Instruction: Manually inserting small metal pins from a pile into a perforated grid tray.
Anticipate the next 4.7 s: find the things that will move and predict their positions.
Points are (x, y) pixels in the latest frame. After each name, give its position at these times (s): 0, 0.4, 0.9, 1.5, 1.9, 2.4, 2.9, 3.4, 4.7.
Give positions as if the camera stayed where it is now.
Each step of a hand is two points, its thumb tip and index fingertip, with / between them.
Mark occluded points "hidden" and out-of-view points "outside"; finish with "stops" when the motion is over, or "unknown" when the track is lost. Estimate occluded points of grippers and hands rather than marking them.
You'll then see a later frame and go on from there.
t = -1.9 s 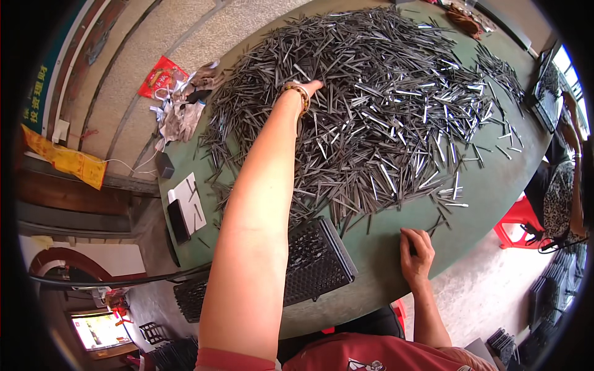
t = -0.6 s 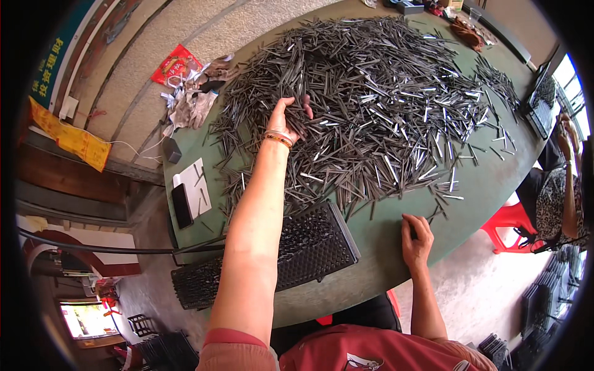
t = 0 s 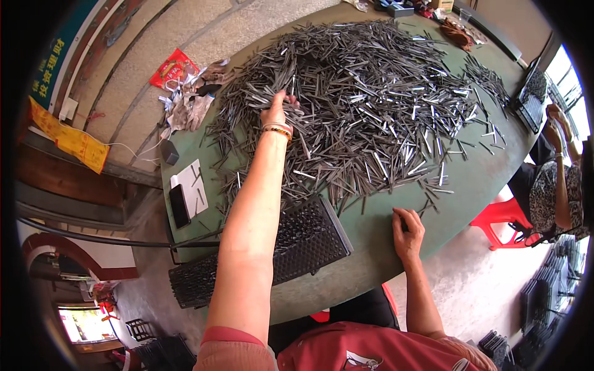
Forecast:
bundle of thin metal pins: (290, 106) (340, 134) (384, 190) (383, 184) (389, 207) (332, 291) (291, 307) (283, 306) (279, 304)
left hand: (282, 90)/(285, 97) (335, 108)/(337, 118) (401, 191)/(396, 188) (398, 185)/(391, 177) (390, 184)/(394, 190) (348, 294)/(350, 289) (304, 310)/(308, 305) (295, 312)/(300, 305) (290, 309)/(293, 299)
right hand: (397, 215)/(398, 210) (403, 212)/(402, 205) (411, 192)/(400, 181) (420, 200)/(416, 192) (420, 198)/(416, 190) (347, 268)/(344, 257) (272, 262)/(268, 250) (266, 259)/(260, 252) (260, 258)/(261, 251)

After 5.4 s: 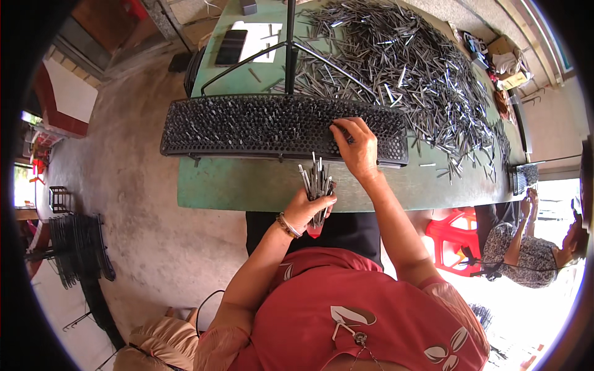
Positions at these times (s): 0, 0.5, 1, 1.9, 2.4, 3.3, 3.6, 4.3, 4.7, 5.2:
bundle of thin metal pins: (317, 189) (316, 189) (316, 189) (308, 188) stops
left hand: (334, 199)/(335, 190) (331, 196)/(335, 189) (332, 201)/(334, 193) (321, 191)/(327, 185) (322, 190)/(325, 183) (319, 183)/(320, 179) (320, 185)/(322, 180) stops
right hand: (335, 130)/(337, 123) (338, 131)/(338, 123) (321, 151)/(318, 147) (325, 122)/(326, 114) (321, 133)/(321, 124) (338, 121)/(338, 116) (335, 125)/(337, 117) (328, 133)/(330, 127) (331, 133)/(333, 125) (330, 137)/(327, 128)

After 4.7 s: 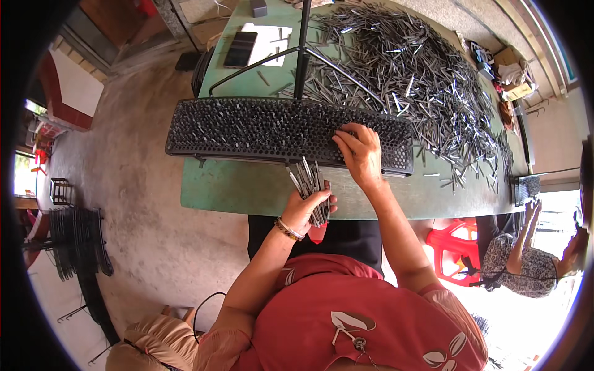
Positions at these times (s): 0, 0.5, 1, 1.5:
bundle of thin metal pins: (312, 191) (313, 192) (312, 189) (296, 178)
left hand: (327, 192)/(328, 187) (327, 193)/(328, 187) (328, 191)/(329, 186) (309, 180)/(305, 177)
right hand: (339, 140)/(340, 132) (337, 144)/(334, 135) (327, 181)/(328, 178) (327, 131)/(327, 125)

